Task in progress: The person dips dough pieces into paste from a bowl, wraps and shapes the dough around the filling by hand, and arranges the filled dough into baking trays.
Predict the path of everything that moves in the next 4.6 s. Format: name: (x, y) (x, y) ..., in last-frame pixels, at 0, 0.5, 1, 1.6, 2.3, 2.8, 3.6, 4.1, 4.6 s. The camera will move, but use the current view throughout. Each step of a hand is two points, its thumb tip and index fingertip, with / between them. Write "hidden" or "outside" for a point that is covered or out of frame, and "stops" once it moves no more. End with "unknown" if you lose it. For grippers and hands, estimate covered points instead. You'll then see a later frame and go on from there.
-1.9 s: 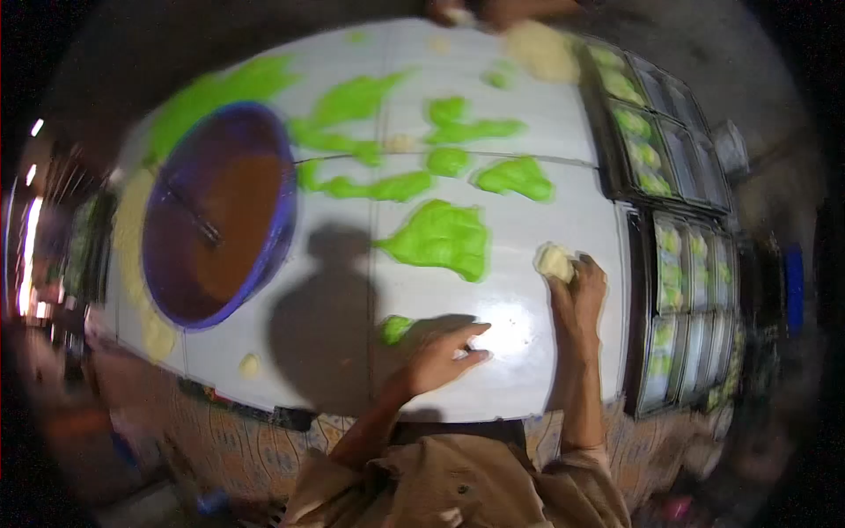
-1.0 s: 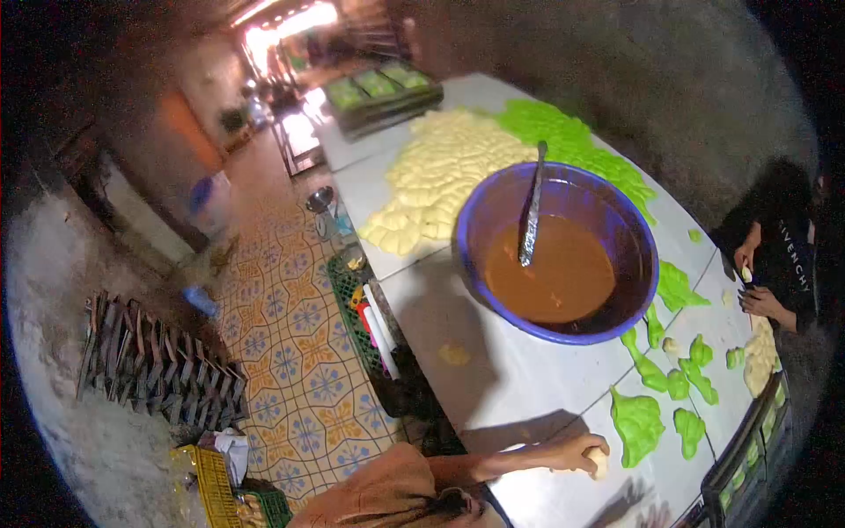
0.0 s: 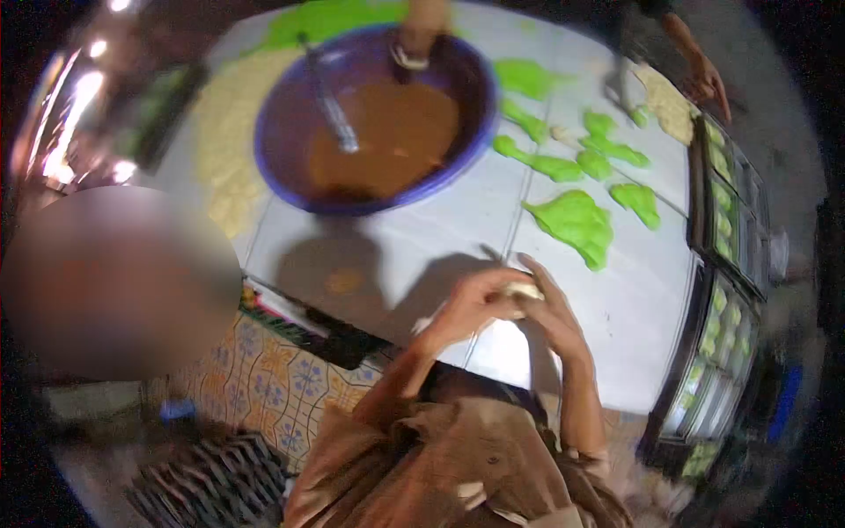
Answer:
cream dough piece: (523, 292) (495, 297) (477, 296) (463, 296) (483, 265) (491, 260) (364, 189) (375, 184) (501, 236)
left hand: (520, 305)/(529, 279) (487, 309)/(483, 269) (472, 313)/(473, 273) (429, 283)/(432, 267) (468, 271)/(469, 265) (472, 250)/(480, 220) (368, 282)/(371, 270) (385, 287)/(388, 275) (478, 245)/(500, 241)
right hand: (516, 291)/(521, 260) (509, 296)/(511, 298) (484, 299)/(481, 288) (464, 296)/(468, 288) (479, 270)/(486, 237) (480, 277)/(488, 260) (387, 196)/(380, 186) (376, 187)/(379, 185) (524, 214)/(511, 207)

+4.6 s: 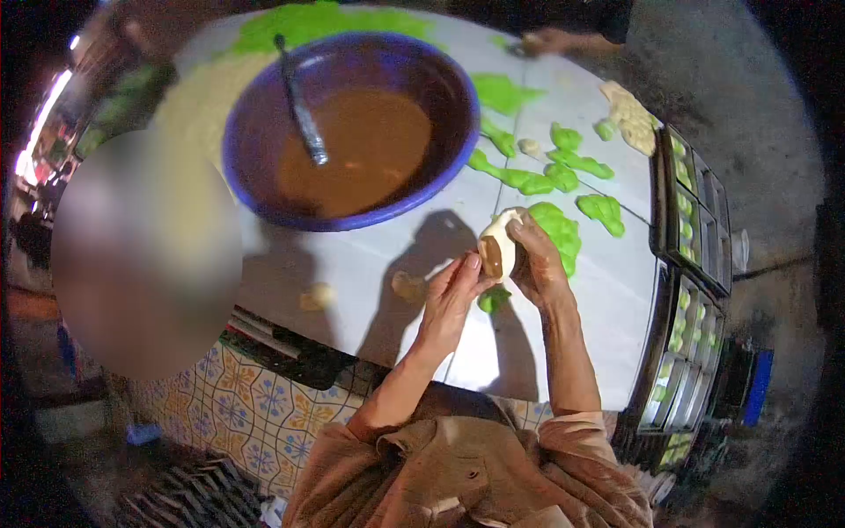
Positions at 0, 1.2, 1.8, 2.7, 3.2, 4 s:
cream dough piece: (498, 246) (551, 296) (559, 302) (556, 328) stops
left hand: (470, 255)/(488, 250) (574, 279)/(571, 275) (579, 299)/(581, 295) (570, 331)/(573, 315) (561, 312)/(557, 288) (570, 251)/(579, 234)
right hand: (516, 223)/(501, 217) (578, 309)/(573, 293) (581, 292)/(582, 293) (583, 325)/(581, 315) (574, 264)/(588, 255) (587, 253)/(595, 244)

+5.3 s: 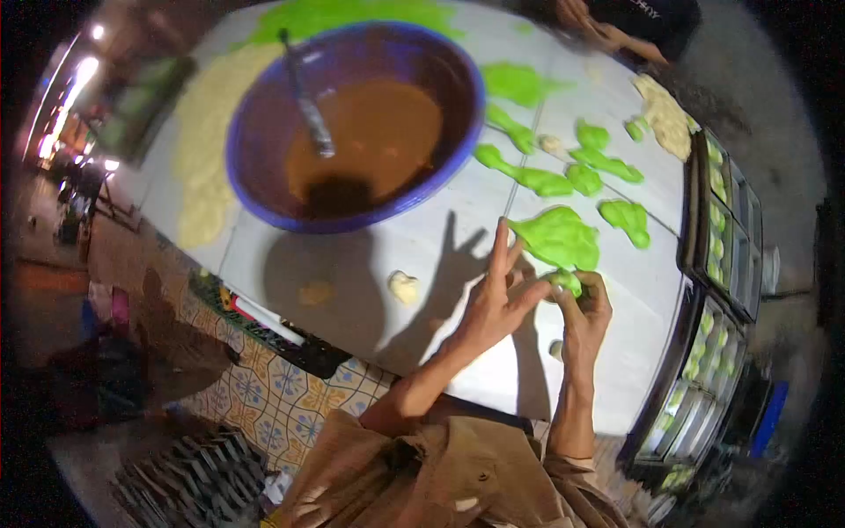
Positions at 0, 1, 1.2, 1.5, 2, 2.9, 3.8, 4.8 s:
green dough piece: (565, 282) (359, 204) (354, 185) (434, 221) (540, 261) (576, 308) (569, 332) (567, 338)
small cream dough lump: (403, 285) (403, 285) (403, 285) (403, 285) (403, 285) (403, 285) (403, 285) (454, 305)
left hand: (543, 287)/(499, 224) (371, 306)/(373, 289) (370, 287)/(378, 268) (401, 244)/(434, 236) (531, 273)/(531, 259) (577, 305)/(588, 292) (496, 337)/(491, 320) (315, 308)/(299, 290)
right hand: (557, 288)/(564, 279) (351, 215)/(351, 205) (326, 174)/(331, 177) (430, 189)/(426, 187) (534, 286)/(548, 263) (590, 296)/(600, 297) (586, 334)/(587, 327) (444, 304)/(438, 300)

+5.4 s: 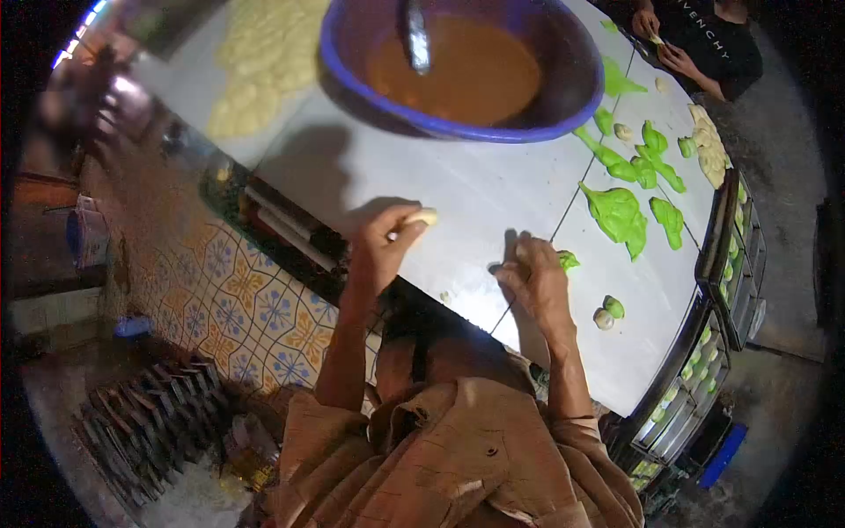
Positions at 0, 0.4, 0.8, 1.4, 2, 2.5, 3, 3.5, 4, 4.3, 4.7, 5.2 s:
cream dough piece: (420, 218) (473, 236) (505, 235) (524, 247) (578, 251) (547, 245) (542, 217) (459, 100) (513, 91) (594, 166) (637, 231) (643, 260)
left hand: (420, 225)/(418, 210) (472, 246)/(471, 230) (498, 243)/(483, 219) (511, 256)/(520, 216) (499, 248)/(500, 218) (537, 230)/(542, 228) (584, 240)/(542, 163) (475, 205)/(475, 190) (505, 159)/(509, 153) (578, 163)/(589, 164) (645, 229)/(640, 220) (666, 245)/(658, 247)
right hand: (503, 266)/(522, 243) (540, 244)/(525, 234) (517, 249)/(515, 238) (525, 252)/(524, 237) (591, 247)/(590, 239) (555, 246)/(552, 228) (575, 192)/(560, 188) (474, 110)/(468, 103) (508, 51)/(495, 61) (623, 142)/(611, 140) (637, 244)/(652, 231) (653, 277)/(656, 255)

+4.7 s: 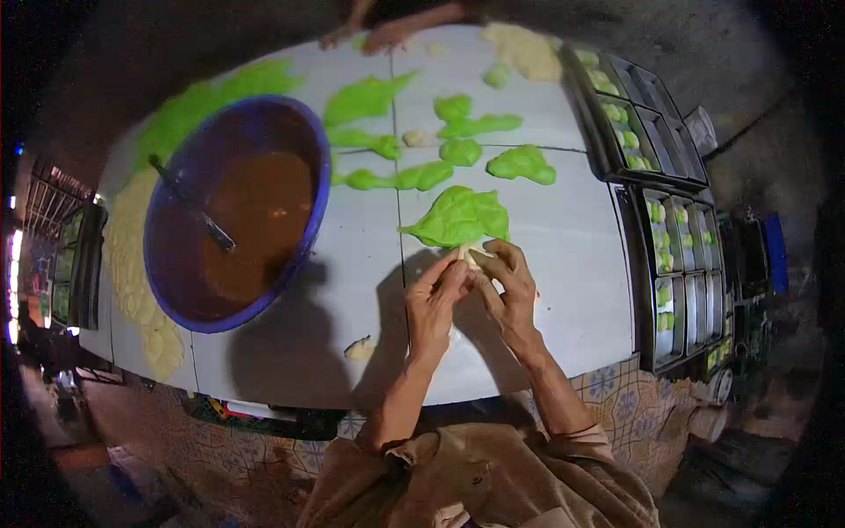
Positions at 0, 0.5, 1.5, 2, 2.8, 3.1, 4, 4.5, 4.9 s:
cream dough piece: (518, 324) (518, 324) (518, 324) (515, 309) (660, 332) (646, 329) hidden hidden hidden
green dough piece: (521, 307) (521, 307) (519, 296) (517, 291) (670, 326) (658, 325) hidden hidden hidden
cream dough piece: (471, 256) (501, 278) (529, 283) (527, 271) (687, 319) (682, 318) hidden hidden hidden
left hand: (461, 265)/(459, 250) (499, 256)/(503, 253) (525, 264)/(526, 267) (496, 265)/(488, 249) (521, 252)/(511, 242) (550, 251)/(540, 244) (535, 268)/(532, 259) (510, 288)/(507, 274) (440, 230)/(430, 217)
right hand: (471, 278)/(477, 252) (506, 299)/(501, 268) (543, 287)/(540, 267) (532, 285)/(537, 258) (685, 315)/(687, 320) (678, 317)/(683, 321) (668, 316)/(669, 314) (626, 254)/(625, 248) (511, 178)/(513, 170)

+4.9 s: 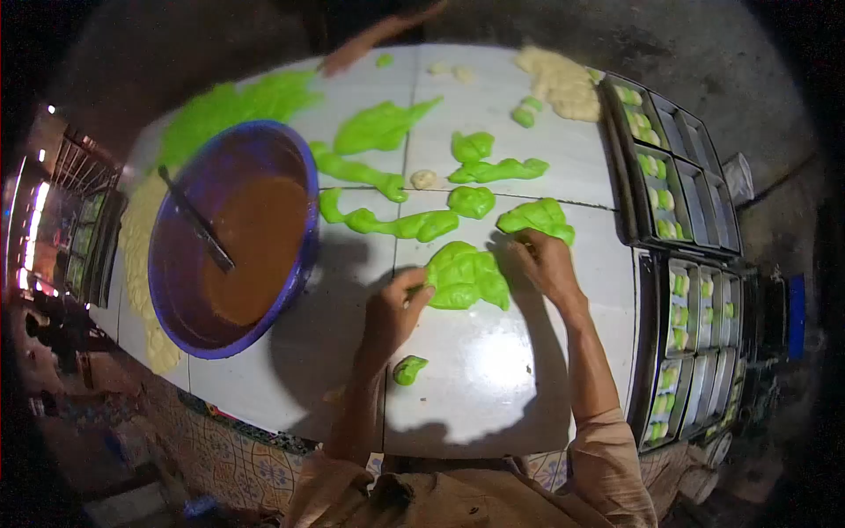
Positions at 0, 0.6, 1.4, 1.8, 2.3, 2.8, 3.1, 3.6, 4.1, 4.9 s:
green dough piece: (426, 224) (440, 226) (439, 238) (467, 242) (439, 291) (364, 365) (272, 322) (274, 298) (257, 314) (479, 346)
left hand: (428, 291)/(421, 274) (429, 237)/(428, 214) (422, 245)/(420, 235) (413, 259)/(410, 237) (411, 310)/(414, 295) (359, 392)/(309, 339) (342, 396)/(333, 363) (292, 407)/(292, 389) (276, 390)/(281, 371) (474, 369)/(472, 346)
right hand: (512, 247)/(517, 236) (447, 227)/(442, 219) (424, 243)/(435, 230) (464, 235)/(451, 230) (424, 303)/(427, 283) (312, 388)/(318, 362) (220, 332)/(231, 317) (268, 317)/(268, 306) (203, 313)/(211, 313) (471, 378)/(476, 366)

